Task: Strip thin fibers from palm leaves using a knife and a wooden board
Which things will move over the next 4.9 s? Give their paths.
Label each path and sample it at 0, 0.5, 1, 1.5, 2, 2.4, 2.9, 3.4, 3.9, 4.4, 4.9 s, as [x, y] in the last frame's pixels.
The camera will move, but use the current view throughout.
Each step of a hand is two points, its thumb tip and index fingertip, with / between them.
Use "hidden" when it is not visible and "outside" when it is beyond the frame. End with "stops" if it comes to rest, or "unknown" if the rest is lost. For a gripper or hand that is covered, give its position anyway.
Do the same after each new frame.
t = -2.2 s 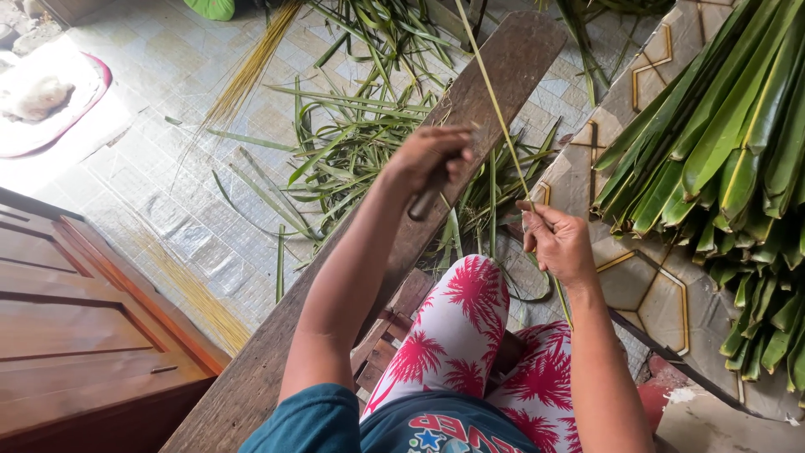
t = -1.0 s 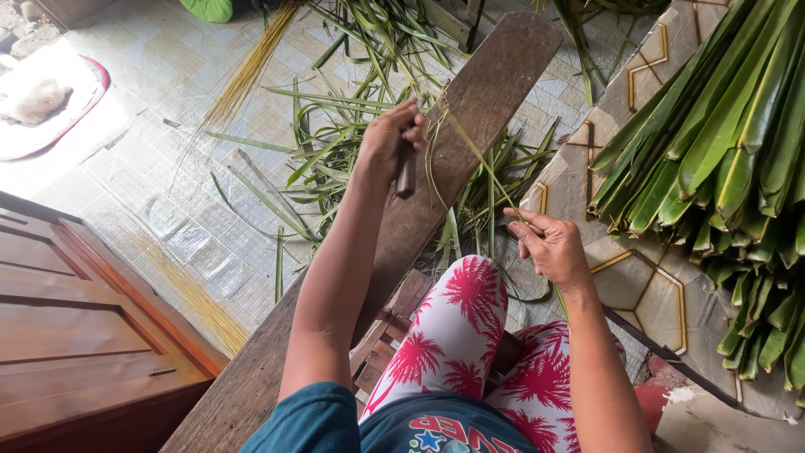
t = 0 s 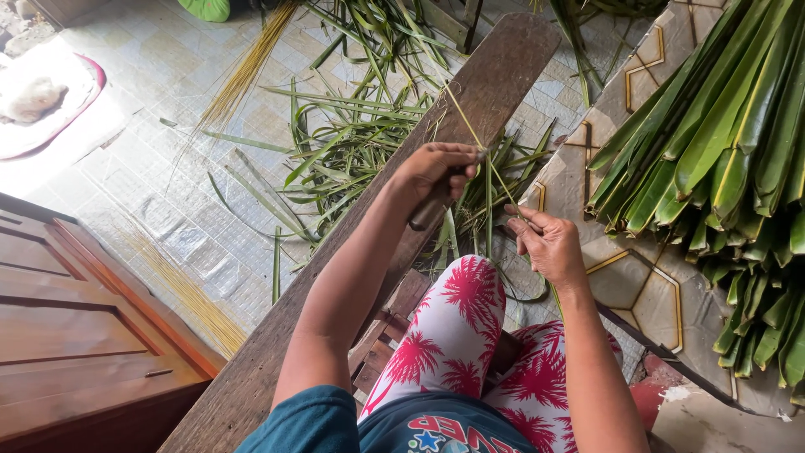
wooden-handled knife: [445, 191] [463, 204] [483, 218] [481, 217] [479, 212] [462, 205] [433, 175] [463, 208] [461, 209] [458, 210] [452, 196]
thin palm leaf midrib: [478, 141] [499, 135] [500, 139] [497, 139] [499, 137] [486, 136] [476, 148] [499, 135] [489, 140] [502, 137] [485, 138]
left hand: [470, 155]/[475, 149] [492, 173]/[499, 166] [510, 198]/[516, 194] [509, 193]/[511, 193] [505, 191]/[510, 188] [495, 176]/[499, 175] [458, 136]/[462, 134] [495, 179]/[500, 176] [496, 179]/[500, 177] [493, 181]/[499, 177] [480, 164]/[485, 160]

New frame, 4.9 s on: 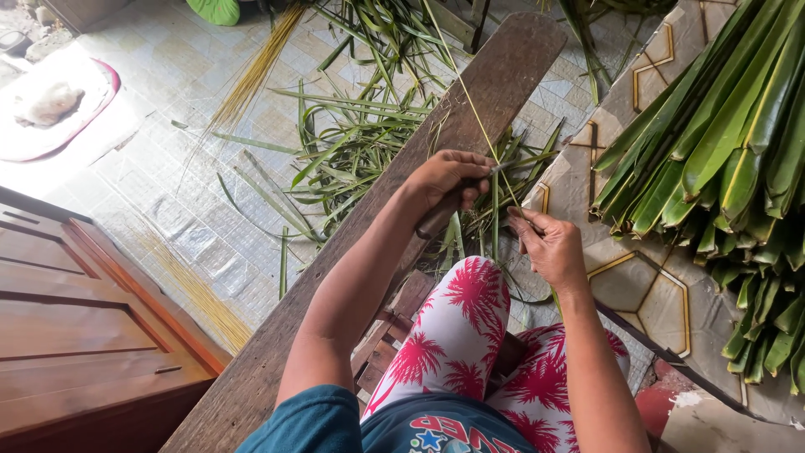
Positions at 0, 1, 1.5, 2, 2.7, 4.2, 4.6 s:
wooden-handled knife: [455, 199] [481, 217] [448, 181] [411, 136] [487, 224] [492, 221] [479, 210]
thin palm leaf midrib: [488, 141] [501, 142] [485, 143] [473, 149] [514, 136] [505, 135] [494, 137]
left hand: [484, 167]/[489, 162] [510, 196]/[514, 195] [474, 148]/[482, 145] [406, 93]/[410, 84] [520, 204]/[524, 200] [517, 198]/[522, 194] [507, 185]/[512, 187]
right hand: [514, 224]/[511, 212] [525, 215]/[517, 217] [519, 221]/[510, 215] [518, 224]/[508, 217] [535, 215]/[526, 218] [533, 207]/[529, 210] [527, 219]/[520, 214]

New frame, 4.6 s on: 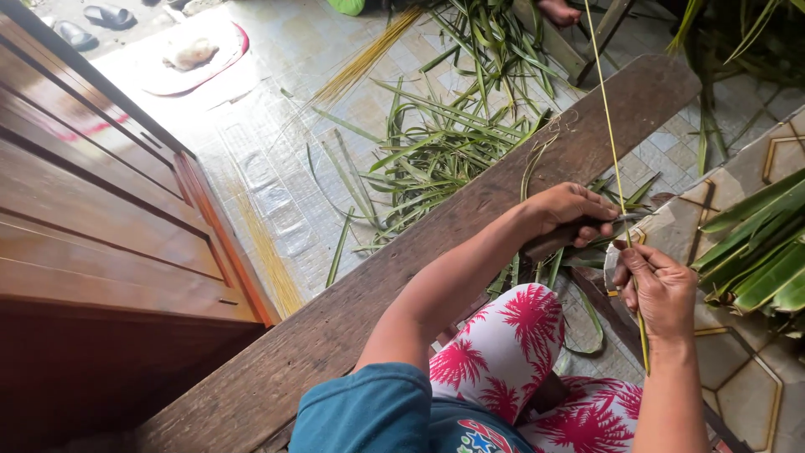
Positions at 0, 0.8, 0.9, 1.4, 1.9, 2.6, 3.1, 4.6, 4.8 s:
wooden-handled knife: [572, 232] [513, 162] [530, 192] [570, 238] [528, 187] [563, 234] [538, 196] [551, 207] [539, 192]
thin palm leaf midrib: [615, 161] [598, 164] [612, 167] [623, 164] [594, 173] [622, 168] [599, 165] [609, 164] [598, 165]
left hand: [612, 213]/[617, 217] [531, 113]/[537, 116] [566, 158]/[577, 158] [612, 226]/[617, 225] [565, 155]/[571, 150] [603, 221]/[611, 218] [578, 164]/[584, 162] [595, 184]/[601, 182] [577, 161]/[584, 158]

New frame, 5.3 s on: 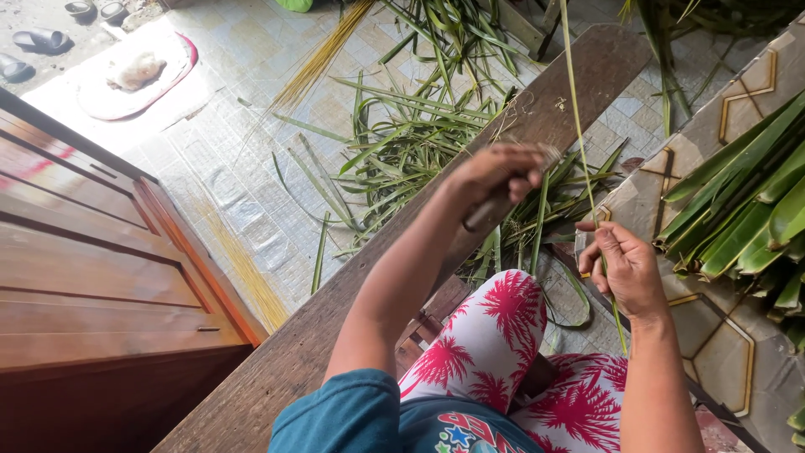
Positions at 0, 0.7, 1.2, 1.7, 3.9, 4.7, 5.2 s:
wooden-handled knife: [503, 195] [538, 232] [517, 214] [501, 190] [465, 171] [543, 194] [544, 190]
thin palm leaf midrib: [584, 151] [571, 153] [566, 155] [545, 152] hidden [614, 110] [550, 106]
left hand: [533, 158]/[548, 156] [575, 216]/[579, 219] [552, 189]/[562, 191] [534, 158]/[541, 156] [497, 126]/[503, 131] [557, 155]/[570, 164] [557, 161]/[572, 147]
right hand: [597, 233]/[578, 231] [593, 231]/[585, 249] [590, 234]/[572, 240] [583, 235]/[567, 237] unknown

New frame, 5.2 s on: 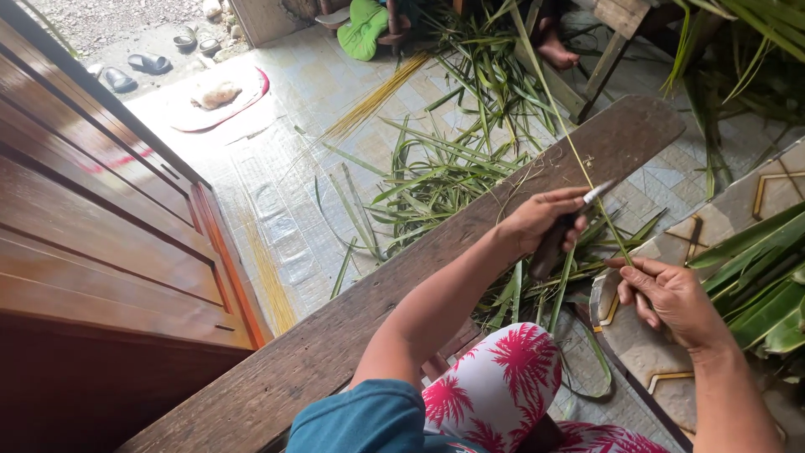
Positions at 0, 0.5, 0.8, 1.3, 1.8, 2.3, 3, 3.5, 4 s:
wooden-handled knife: [562, 228] [567, 226] [595, 269] [591, 269] [578, 258] [518, 199] [591, 263] [560, 242] [519, 201]
thin palm leaf midrib: [574, 148] [570, 151] [594, 141] [588, 146] [575, 147] [578, 156] [609, 148] [585, 150] [556, 168]
left hand: [577, 201]/[594, 190] [579, 196]/[591, 182] [615, 247]/[631, 245] [616, 251]/[628, 249] [608, 243]/[614, 245] [535, 158]/[546, 154] [617, 246]/[627, 245] [593, 214]/[602, 214] [543, 167]/[554, 162]
right hand: [629, 271]/[611, 263] [635, 265]/[624, 268] [638, 260]/[627, 267] [637, 263]/[632, 275] [627, 263]/[623, 262] [631, 266]/[620, 264] [638, 259]/[636, 275] [623, 262]/[610, 270] [617, 267]/[602, 278]

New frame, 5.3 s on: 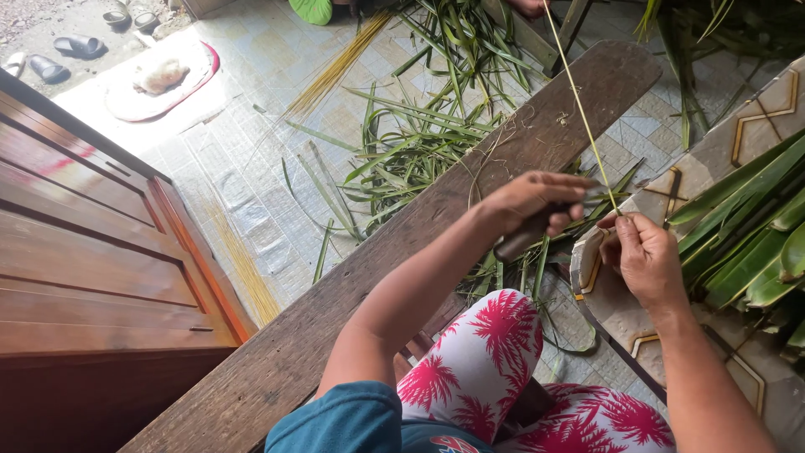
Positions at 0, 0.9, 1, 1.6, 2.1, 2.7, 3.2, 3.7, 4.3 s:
wooden-handled knife: [541, 220] [480, 164] [502, 184] [530, 203] [532, 209] [515, 185] [550, 222] [476, 158] [564, 236]
thin palm leaf midrib: [580, 107] [523, 126] [550, 119] [545, 120] [560, 111] [541, 122] [549, 113] [517, 128] [563, 106]
left hand: [576, 189]/[593, 181] [488, 118]/[499, 110] [520, 138]/[530, 135] [556, 168]/[569, 166] [561, 172]/[575, 165] [535, 144]/[548, 137] [580, 199]/[592, 196] [481, 107]/[491, 99] [594, 213]/[604, 210]
right hand: [618, 222]/[601, 227] [598, 235]/[583, 240] [604, 232]/[591, 229] [608, 228]/[602, 220] [614, 226]/[601, 222] [609, 230]/[597, 226] [610, 225]/[604, 219] [604, 231]/[595, 221] [619, 222]/[608, 224]

